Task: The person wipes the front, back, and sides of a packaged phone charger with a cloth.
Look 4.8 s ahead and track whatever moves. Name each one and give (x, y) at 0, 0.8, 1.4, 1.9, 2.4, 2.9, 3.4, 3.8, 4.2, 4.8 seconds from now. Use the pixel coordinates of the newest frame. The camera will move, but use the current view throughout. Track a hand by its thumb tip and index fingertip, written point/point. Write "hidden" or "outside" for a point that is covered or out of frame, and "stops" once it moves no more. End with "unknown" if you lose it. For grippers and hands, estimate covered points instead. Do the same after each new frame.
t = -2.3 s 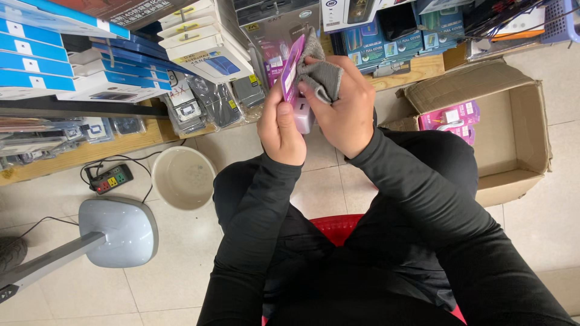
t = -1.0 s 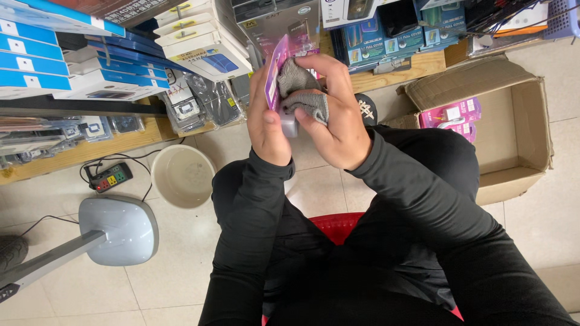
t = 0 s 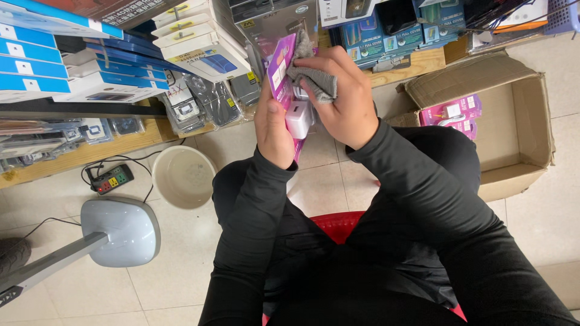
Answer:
pink packaged phone charger: (290, 95) (221, 84) (279, 99) (206, 84) (254, 72) (236, 78) (250, 77) (205, 74) (287, 77) (249, 62)
gray cleaning cloth: (314, 77) (297, 108) (309, 64) (278, 114) (319, 73) (288, 110) (287, 97) (288, 110) (322, 65) (275, 91)
left hand: (271, 102)/(280, 57) (176, 89)/(196, 67) (241, 86)/(267, 78) (168, 92)/(193, 74) (233, 88)/(263, 51) (211, 92)/(252, 52) (227, 89)/(262, 58) (175, 91)/(209, 44) (264, 99)/(270, 53) (240, 92)/(272, 63)
right hand: (302, 77)/(297, 62) (287, 107)/(284, 109) (307, 90)/(297, 48) (279, 130)/(264, 113) (346, 79)/(315, 40) (287, 136)/(275, 95) (290, 134)/(276, 90) (306, 118)/(319, 140) (338, 84)/(308, 46) (276, 147)/(259, 100)

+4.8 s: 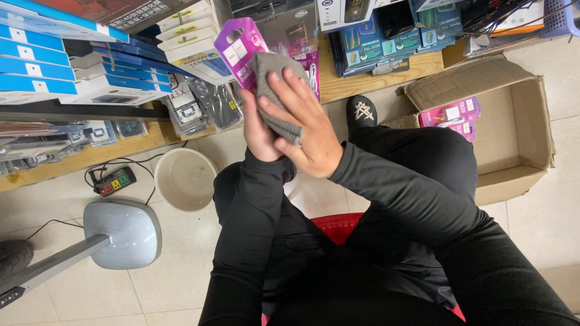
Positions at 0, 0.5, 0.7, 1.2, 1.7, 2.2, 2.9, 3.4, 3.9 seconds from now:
pink packaged phone charger: (249, 63) (236, 73) (245, 67) (224, 78) (277, 84) (281, 81) (258, 67) (218, 81) (215, 69)
gray cleaning cloth: (275, 91) (265, 99) (271, 94) (265, 108) (300, 69) (319, 100) (276, 98) (260, 123) (296, 110)
left hand: (241, 93)/(272, 65) (228, 90)/(222, 62) (249, 91)/(237, 66) (203, 78)/(229, 57) (268, 95)/(272, 45) (280, 95)/(269, 51) (247, 78)/(247, 49) (184, 79)/(225, 49) (193, 84)/(221, 46)
right hand: (276, 145)/(259, 100) (272, 151)/(254, 120) (277, 139)/(258, 102) (271, 142)/(253, 121) (318, 101)/(286, 66) (337, 86)/(296, 94) (281, 144)/(265, 115) (268, 168)/(250, 140) (314, 95)/(323, 123)

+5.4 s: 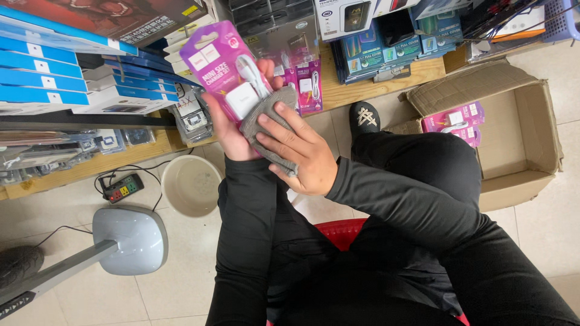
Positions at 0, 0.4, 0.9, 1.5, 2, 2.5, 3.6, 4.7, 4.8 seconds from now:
pink packaged phone charger: (234, 83) (243, 77) (276, 83) (225, 84) (221, 87) (216, 86) (219, 86) (206, 84) (203, 83)
gray cleaning cloth: (267, 125) (319, 86) (301, 99) (267, 110) (270, 121) (268, 122) (266, 141) (268, 143) (271, 130)
left hand: (203, 100)/(256, 65) (230, 103)/(240, 60) (274, 121)/(271, 70) (211, 91)/(234, 62) (206, 110)/(220, 74) (207, 120)/(231, 77) (216, 114)/(210, 79) (179, 98)/(209, 56) (174, 96)/(207, 52)
right hand: (270, 165)/(258, 137) (354, 74)/(338, 59) (312, 123)/(284, 91) (267, 158)/(252, 125) (274, 156)/(258, 129) (272, 147)/(258, 135) (286, 154)/(260, 136) (265, 170)/(256, 144) (265, 152)/(259, 123)

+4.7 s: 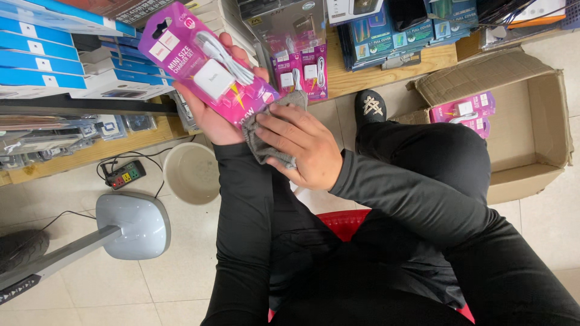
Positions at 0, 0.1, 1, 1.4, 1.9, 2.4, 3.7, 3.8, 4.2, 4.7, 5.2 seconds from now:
pink packaged phone charger: (207, 68) (204, 67) (212, 65) (215, 68) (212, 69) (279, 49) (205, 67) (211, 69) (284, 66) (270, 59) (294, 81)
gray cleaning cloth: (270, 131) (273, 118) (272, 117) (270, 124) (295, 97) (282, 68) (292, 116) (310, 93) (304, 59) (297, 90) (325, 34)
left hand: (178, 83)/(210, 38) (173, 81)/(207, 34) (188, 91)/(222, 42) (193, 98)/(227, 48) (178, 86)/(216, 39) (265, 75)/(291, 45) (176, 82)/(202, 38) (183, 85)/(207, 43) (280, 93)/(276, 48) (268, 94)/(257, 44) (266, 72)/(294, 65)
right hand: (267, 160)/(258, 133) (267, 141)/(262, 111) (267, 151)/(258, 119) (271, 152)/(260, 122) (305, 94)/(294, 71) (287, 132)/(270, 81) (312, 113)/(319, 137) (338, 76)/(340, 105) (316, 93)/(296, 51) (315, 113)/(294, 76) (354, 77)/(313, 20)

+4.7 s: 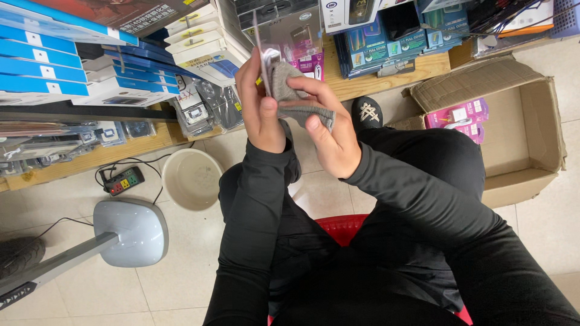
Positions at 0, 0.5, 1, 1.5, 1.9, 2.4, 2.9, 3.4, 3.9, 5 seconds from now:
pink packaged phone charger: (268, 68) (292, 88) (213, 78) (229, 67) (213, 73) (212, 73) (217, 74) (215, 73) (284, 80) (214, 81)
gray cleaning cloth: (295, 98) (320, 45) (274, 112) (271, 124) (272, 121) (264, 128) (257, 153) (297, 101) (300, 86) (273, 123)
left hand: (267, 101)/(256, 54) (265, 80)/(291, 74) (184, 81)/(204, 71) (213, 92)/(253, 55) (198, 104)/(230, 61) (192, 98)/(234, 57) (197, 98)/(235, 56) (188, 96)/(221, 53) (284, 95)/(277, 53) (201, 98)/(244, 59)
right hand: (312, 119)/(292, 84) (348, 85)/(309, 32) (282, 145)/(265, 120) (273, 173)/(256, 139) (273, 155)/(261, 119) (274, 171)/(253, 145) (262, 193)/(242, 169) (308, 104)/(291, 90) (317, 124)/(288, 80) (275, 155)/(263, 129)

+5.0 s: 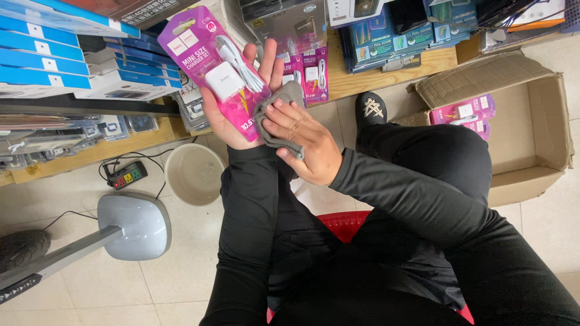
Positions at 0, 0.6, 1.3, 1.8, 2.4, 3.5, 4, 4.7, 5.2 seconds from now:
pink packaged phone charger: (217, 72) (302, 64) (203, 53) (272, 51) (301, 53) (290, 44) (343, 106) (311, 129) (297, 102)
gray cleaning cloth: (276, 116) (345, 51) (298, 106) (313, 78) (303, 85) (290, 90) (361, 26) (315, 62) (306, 84)
left hand: (204, 90)/(247, 50) (283, 80)/(308, 65) (184, 80)/(192, 49) (254, 58)/(265, 40) (294, 81)/(308, 50) (308, 79)/(326, 57) (333, 99)/(350, 75) (299, 99)/(299, 50) (286, 79)/(289, 38)
right hand: (278, 149)/(266, 123) (367, 55)/(336, 5) (320, 96)/(320, 117) (302, 91)/(299, 65) (292, 139)/(280, 82) (279, 134)/(265, 80) (371, 15)/outside (307, 116)/(291, 56) (293, 148)/(273, 98)

